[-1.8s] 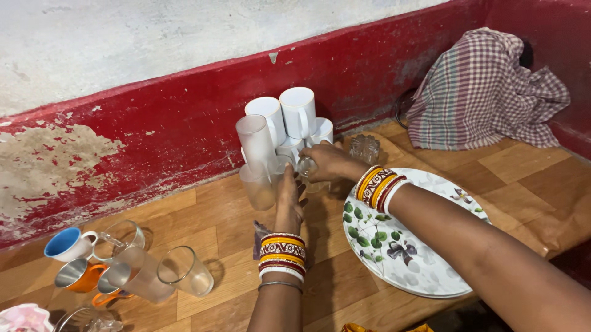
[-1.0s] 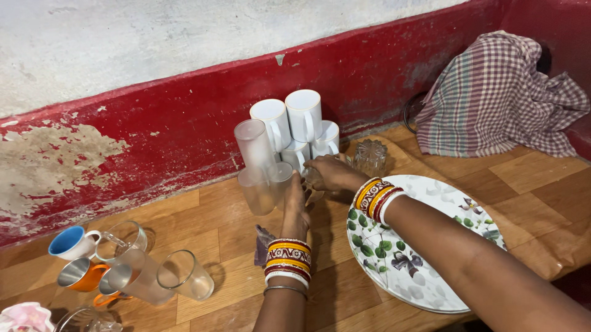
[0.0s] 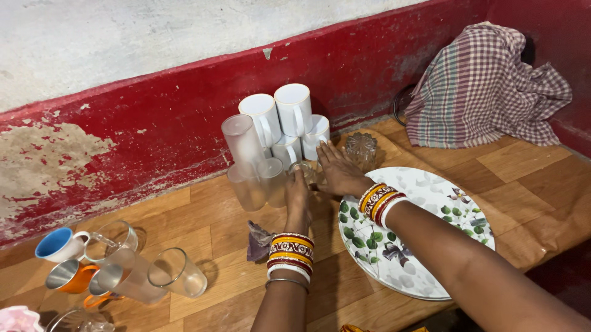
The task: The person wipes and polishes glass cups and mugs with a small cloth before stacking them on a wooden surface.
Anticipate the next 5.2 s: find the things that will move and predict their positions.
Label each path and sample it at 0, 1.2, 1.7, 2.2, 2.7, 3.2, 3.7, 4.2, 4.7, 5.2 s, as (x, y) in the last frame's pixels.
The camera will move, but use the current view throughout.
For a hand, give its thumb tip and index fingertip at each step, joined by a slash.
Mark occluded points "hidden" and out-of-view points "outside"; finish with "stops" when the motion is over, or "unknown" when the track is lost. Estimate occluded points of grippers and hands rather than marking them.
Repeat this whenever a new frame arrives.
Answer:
small clear glass: (304, 177) (291, 190) stops
tall clear drinking glass: (178, 273) (178, 273) (201, 255) (223, 238) (230, 230) (241, 219) (242, 218) (238, 206) (244, 203) (258, 214)
small purple cloth: (259, 242) (259, 242) (259, 242) (259, 242) (261, 235) (239, 202) (215, 216) (226, 211) (232, 193) (270, 223)
left hand: (297, 169)/(302, 169) (174, 232)/(153, 227) (168, 241)/(158, 239) (190, 220)/(209, 225) (193, 216)/(213, 216) (201, 205)/(228, 217) (203, 214)/(232, 208) (205, 219)/(225, 206) (250, 222)/(223, 197) (257, 242)/(252, 201)
right hand: (315, 191)/(320, 146) (197, 265)/(184, 225) (188, 282)/(174, 262) (203, 228)/(212, 222) (252, 226)/(255, 219) (242, 204)/(239, 188) (234, 216)/(220, 207) (240, 219)/(231, 206) (254, 200)/(243, 193) (270, 223)/(262, 224)

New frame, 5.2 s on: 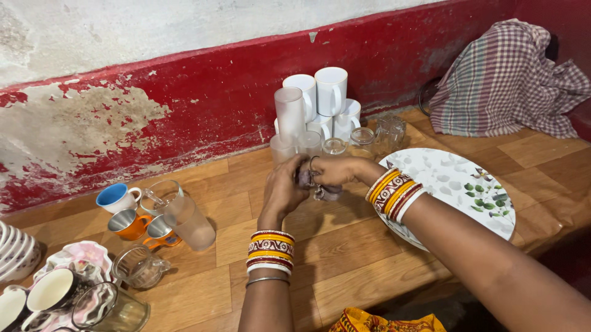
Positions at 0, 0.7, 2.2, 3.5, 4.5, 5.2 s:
tall clear drinking glass: (302, 175) (276, 181) (280, 193) (278, 182) (268, 179) (267, 182)
small purple cloth: (314, 182) (285, 166) (280, 174) (278, 160) (275, 159) (297, 177)
left hand: (308, 192)/(306, 155) (257, 161)/(266, 166) (254, 180)/(279, 177) (254, 157)/(274, 160) (250, 156)/(270, 160) (278, 172)/(251, 167)
right hand: (315, 182)/(307, 183) (296, 171)/(273, 157) (300, 176)/(287, 163) (292, 167)/(279, 159) (292, 160)/(287, 149) (304, 164)/(299, 157)

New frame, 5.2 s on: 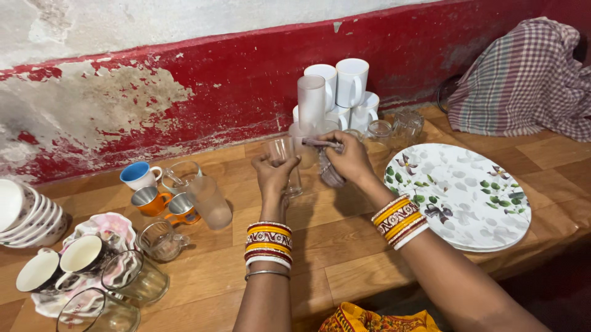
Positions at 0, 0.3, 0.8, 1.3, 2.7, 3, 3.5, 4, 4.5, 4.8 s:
tall clear drinking glass: (285, 166) (282, 165) (281, 164) (286, 164) (301, 160) (298, 154) (287, 166) (306, 169) (289, 162) (286, 164)
small purple cloth: (323, 159) (302, 155) (320, 159) (321, 143) (299, 162) (298, 155) (288, 166) (309, 153) (303, 132) (317, 155)
left hand: (297, 157)/(269, 151) (270, 144)/(265, 151) (261, 145)/(282, 148) (300, 161)/(281, 150) (286, 135)/(286, 131) (282, 133)/(284, 134) (271, 147)/(275, 152) (306, 149)/(316, 160) (270, 142)/(291, 148) (269, 144)/(288, 152)
right hand: (324, 150)/(318, 143) (313, 159)/(305, 152) (320, 154)/(311, 147) (327, 137)/(323, 130) (296, 206)/(290, 163) (301, 179)/(292, 153) (290, 189)/(277, 158) (300, 131)/(315, 149) (308, 135)/(309, 117) (311, 144)/(313, 138)

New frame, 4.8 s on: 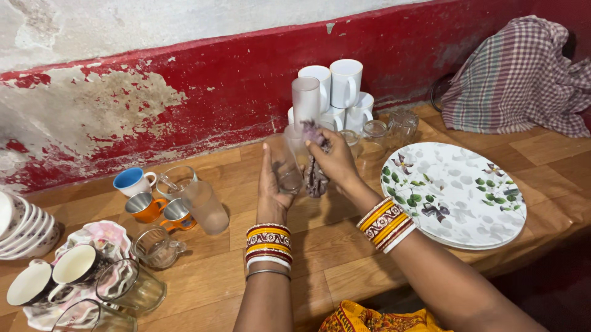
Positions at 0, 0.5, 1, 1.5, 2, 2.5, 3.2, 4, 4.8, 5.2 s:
tall clear drinking glass: (284, 166) (289, 173) (278, 169) (280, 169) (293, 170) (288, 171) (298, 176) (280, 176) (290, 176) (291, 160)
small purple cloth: (314, 157) (305, 150) (300, 148) (315, 144) (313, 137) (301, 136) (298, 128) (279, 148) (288, 138) (312, 130)
left hand: (265, 147)/(285, 154) (268, 148)/(286, 158) (255, 155)/(285, 143) (254, 167)/(276, 156) (272, 145)/(291, 148) (267, 142)/(287, 140) (283, 150)/(295, 149) (248, 166)/(268, 160) (268, 147)/(286, 156) (304, 154)/(283, 145)
right hand: (308, 146)/(309, 139) (303, 152)/(305, 139) (295, 169)/(294, 154) (302, 161)/(304, 152) (303, 150)/(305, 141) (295, 158)/(295, 149) (294, 153)/(291, 144) (292, 166)/(295, 153) (297, 158)/(298, 146) (313, 147)/(315, 134)

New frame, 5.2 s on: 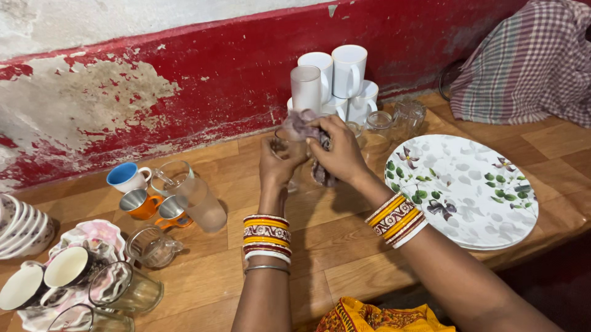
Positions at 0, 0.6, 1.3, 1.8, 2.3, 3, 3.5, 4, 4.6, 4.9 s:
tall clear drinking glass: (291, 157) (303, 155) (291, 173) (286, 164) (285, 164) (265, 161) (300, 154) (315, 156) (307, 165) (305, 163)
small purple cloth: (307, 132) (309, 134) (286, 143) (305, 149) (298, 146) (262, 205) stops
left hand: (305, 150)/(283, 141) (307, 173)/(293, 145) (270, 142)/(269, 155) (260, 146)/(285, 147) (261, 147)/(292, 143) (235, 158)/(253, 148) (270, 149)/(293, 146) (285, 164)/(292, 168) (287, 163)/(293, 166) (283, 156)/(295, 158)
right hand: (314, 144)/(316, 130) (311, 142)/(311, 129) (297, 161)/(293, 149) (309, 158)/(307, 144) (308, 151)/(310, 135) (281, 190)/(277, 168) (294, 170)/(299, 128) (305, 153)/(316, 134) (299, 169)/(310, 144) (306, 177)/(314, 158)

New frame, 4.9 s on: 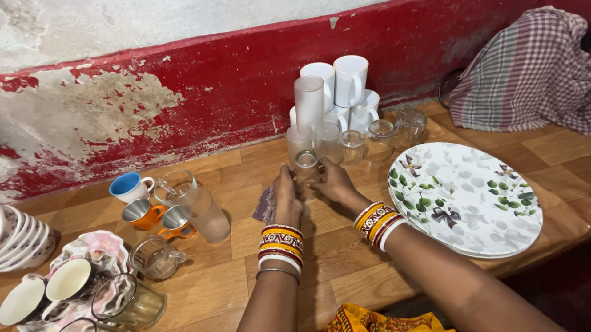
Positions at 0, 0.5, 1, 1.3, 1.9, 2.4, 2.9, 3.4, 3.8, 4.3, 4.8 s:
small purple cloth: (264, 205) (264, 205) (264, 205) (264, 205) (264, 205) (271, 250) (283, 234) (278, 225) (251, 198) (237, 198) (262, 184)
frosted tumbler: (206, 215) (206, 215) (206, 215) (206, 215) (211, 214) (230, 195) (253, 178) (241, 195) (238, 205) (268, 204) (278, 196)
left hand: (284, 164)/(295, 166) (281, 161)/(298, 162) (280, 162)/(291, 163) (257, 167)/(264, 169) (190, 200)/(179, 200) (209, 182)/(203, 179) (269, 184)/(236, 172) (247, 188)/(219, 194) (232, 190)/(217, 199) (247, 183)/(266, 175) (257, 170)/(275, 163)
right hand: (307, 185)/(315, 165) (301, 183)/(317, 169) (302, 178)/(317, 169) (278, 179)/(285, 175) (212, 222)/(205, 197) (233, 193)/(234, 185) (257, 176)/(262, 171) (271, 210)/(267, 201) (270, 190)/(269, 183) (261, 194)/(259, 173) (275, 176)/(272, 164)

